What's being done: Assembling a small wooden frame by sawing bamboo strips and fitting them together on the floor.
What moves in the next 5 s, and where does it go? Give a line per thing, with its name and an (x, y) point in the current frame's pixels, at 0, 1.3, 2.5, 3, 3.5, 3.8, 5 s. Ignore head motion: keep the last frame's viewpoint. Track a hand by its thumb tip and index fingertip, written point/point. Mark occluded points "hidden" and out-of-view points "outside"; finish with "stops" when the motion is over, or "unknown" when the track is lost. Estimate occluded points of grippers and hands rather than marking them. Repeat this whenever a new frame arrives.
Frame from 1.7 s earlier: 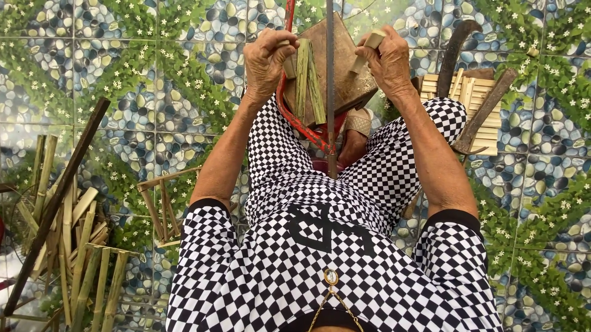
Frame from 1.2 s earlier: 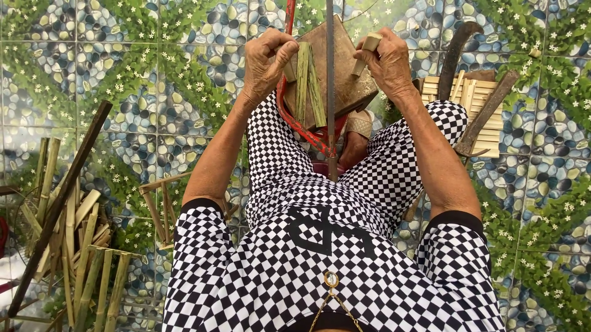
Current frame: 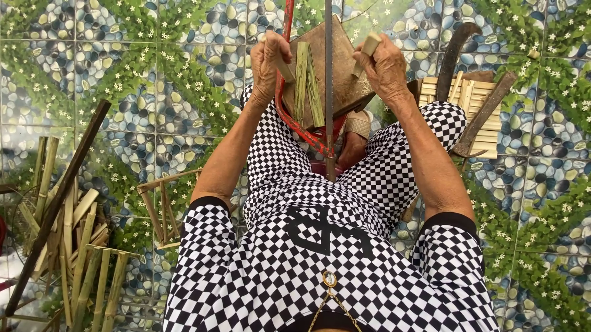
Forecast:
red-framed hacksaw: (308, 83) (308, 78) (454, 104) (455, 104) (456, 105) (464, 98) (463, 100)
long bamboo strip: (280, 63) (234, 91) (250, 90) (258, 92) (259, 91) (260, 86) (261, 104)
long bamboo strip: (366, 54) (253, 70) (275, 69) (282, 72) (281, 70) (284, 65) (285, 61)
left hand: (274, 41)/(289, 53) (204, 43)/(206, 47) (218, 45)/(228, 47) (231, 47)/(240, 51) (235, 46)/(242, 49) (241, 45)/(247, 48) (243, 68)/(242, 66)
right hand: (355, 52)/(359, 53) (330, 156)/(335, 150) (426, 169)/(435, 172) (423, 168)/(430, 175) (427, 167)/(436, 179) (442, 162)/(456, 169) (329, 51)/(332, 30)

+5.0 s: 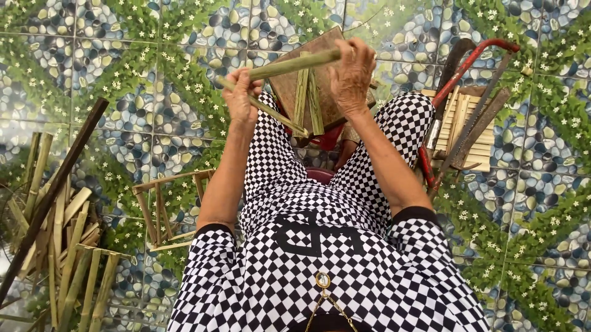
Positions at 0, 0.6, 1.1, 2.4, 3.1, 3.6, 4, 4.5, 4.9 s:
square wooden board: (316, 83) (316, 83) (316, 83) (319, 82) (313, 91) (312, 97) (315, 97) (313, 98) (311, 103)
long bamboo strip: (262, 107) (259, 105) (265, 107) (281, 121) (267, 103) (263, 118) (261, 117) (263, 100) (262, 102)
long bamboo strip: (288, 65) (286, 59) (287, 61) (310, 68) (314, 74) (311, 81) (315, 82) (315, 73) (312, 66)
short green bamboo strip: (301, 95) (311, 82) (354, 82) (359, 54) (367, 91) (364, 92) (378, 79) (375, 55) (373, 52)
short green bamboo strip: (315, 98) (319, 80) (360, 82) (364, 55) (371, 92) (369, 92) (383, 79) (379, 54) (377, 52)
left hand: (246, 70)/(246, 68) (241, 69)/(241, 69) (246, 73)/(245, 72) (273, 81)/(271, 79) (275, 72)/(273, 66) (272, 89)/(269, 84) (270, 89)/(272, 87) (272, 67)/(272, 65) (263, 64)/(267, 62)
right hand: (332, 57)/(337, 37) (319, 108)/(329, 95) (346, 106)/(355, 102) (355, 77)/(366, 73) (346, 108)/(353, 110) (345, 107)/(363, 106) (358, 94)/(365, 95) (357, 77)/(362, 75) (360, 76)/(361, 70)

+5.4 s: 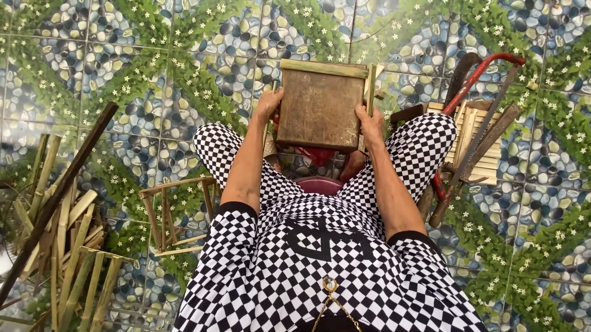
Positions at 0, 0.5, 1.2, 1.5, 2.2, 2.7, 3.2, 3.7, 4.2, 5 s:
long bamboo strip: (270, 118) (270, 124) (271, 119) (270, 116) (270, 109) (269, 111) (263, 102) (273, 110) (302, 116) (310, 114)
short green bamboo strip: (370, 91) (370, 91) (374, 90) (375, 87) (373, 57) (375, 57) (337, 87) (320, 102) (345, 101) (367, 92)
short green bamboo strip: (373, 91) (373, 91) (377, 90) (378, 87) (375, 57) (378, 57) (339, 85) (322, 98) (351, 99) (370, 92)
left hand: (282, 90)/(279, 99) (284, 96)/(280, 108) (284, 90)/(281, 97) (282, 89)/(280, 95) (278, 77)/(274, 75) (277, 77)/(274, 76) (262, 56)/(262, 57) (273, 68)/(278, 71) (265, 92)/(281, 86) (279, 96)/(276, 96)
right hand: (357, 103)/(362, 105) (357, 105)/(362, 102) (356, 101)/(364, 98) (357, 101)/(363, 98) (359, 78)/(365, 74) (363, 78)/(368, 74) (354, 98)/(352, 91) (338, 113)/(331, 97) (338, 116)/(355, 107) (357, 111)/(363, 105)

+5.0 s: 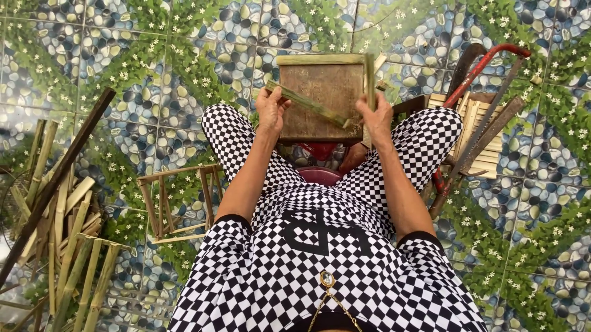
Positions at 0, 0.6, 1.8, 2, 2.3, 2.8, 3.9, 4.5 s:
long bamboo strip: (309, 105) (282, 103) (291, 93) (292, 84) (290, 82) stops
long bamboo strip: (321, 60) (320, 59) (334, 89) (333, 84) (339, 79) (359, 82) stops
short green bamboo strip: (369, 83) (365, 34) (351, 28) (328, 66) (325, 76) (346, 77) (352, 78) (352, 78)
short green bamboo strip: (372, 83) (369, 33) (355, 27) (331, 64) (329, 74) (351, 75) (357, 77) (356, 77)
left hand: (278, 86)/(275, 86) (250, 88)/(248, 87) (282, 66)/(281, 56) (302, 72)/(282, 51) (301, 77)/(288, 57) (296, 81)/(287, 61) (295, 86)/(287, 62) (293, 86)/(286, 62)
right hand: (358, 102)/(364, 96) (358, 56)/(367, 48) (356, 56)/(359, 53) (323, 88)/(341, 73) (328, 95)/(344, 71) (346, 97)/(360, 76) (354, 95)/(363, 79) (353, 95)/(362, 79)

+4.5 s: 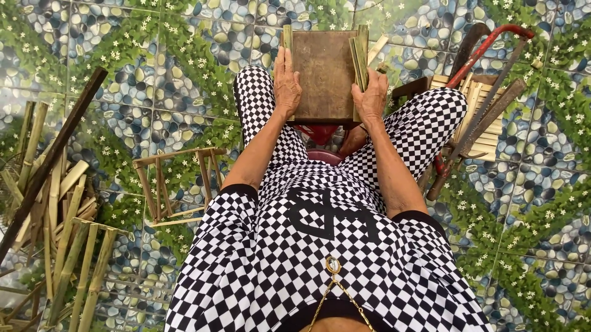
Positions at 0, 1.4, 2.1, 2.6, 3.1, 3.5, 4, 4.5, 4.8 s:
short green bamboo strip: (356, 66) (359, 67) (358, 66) (359, 67) (359, 65) (358, 65) (360, 66) (344, 66) (337, 63)
short green bamboo strip: (360, 65) (363, 66) (363, 66) (364, 66) (364, 64) (363, 64) (364, 66) (347, 67) (338, 68)
left hand: (294, 74)/(287, 48) (292, 75)/(285, 48) (292, 76)/(285, 48) (294, 76)/(286, 49) (293, 73)/(287, 47) (293, 73)/(286, 48) (294, 74)/(286, 47) (343, 71)/(338, 60) (327, 63)/(329, 60)
right hand: (357, 84)/(366, 68) (357, 86)/(372, 65) (358, 86)/(368, 66) (358, 86)/(368, 65) (358, 85)/(370, 64) (357, 85)/(370, 64) (355, 84)/(371, 65) (349, 82)/(353, 61) (350, 86)/(354, 67)

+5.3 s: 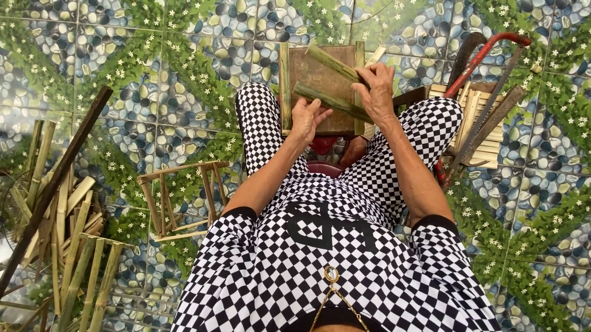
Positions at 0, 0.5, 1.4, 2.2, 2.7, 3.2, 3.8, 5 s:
short green bamboo strip: (338, 66) (323, 49) (323, 44) (321, 43) (326, 53) (326, 53) (329, 55) (333, 60)
short green bamboo strip: (332, 102) (330, 114) (326, 114) (328, 113) (317, 103) (320, 97) (324, 113) (333, 119)
left hand: (318, 99)/(316, 93) (316, 112)/(313, 108) (310, 112)/(308, 110) (313, 111)/(308, 112) (304, 100)/(300, 100) (300, 88)/(299, 81) (306, 61)/(309, 50) (294, 64)/(291, 55)
right hand: (350, 84)/(354, 71) (339, 50)/(335, 43) (335, 48)/(328, 36) (337, 48)/(328, 35) (317, 114)/(316, 97) (329, 115)/(328, 93) (329, 126)/(331, 104) (371, 62)/(371, 50)

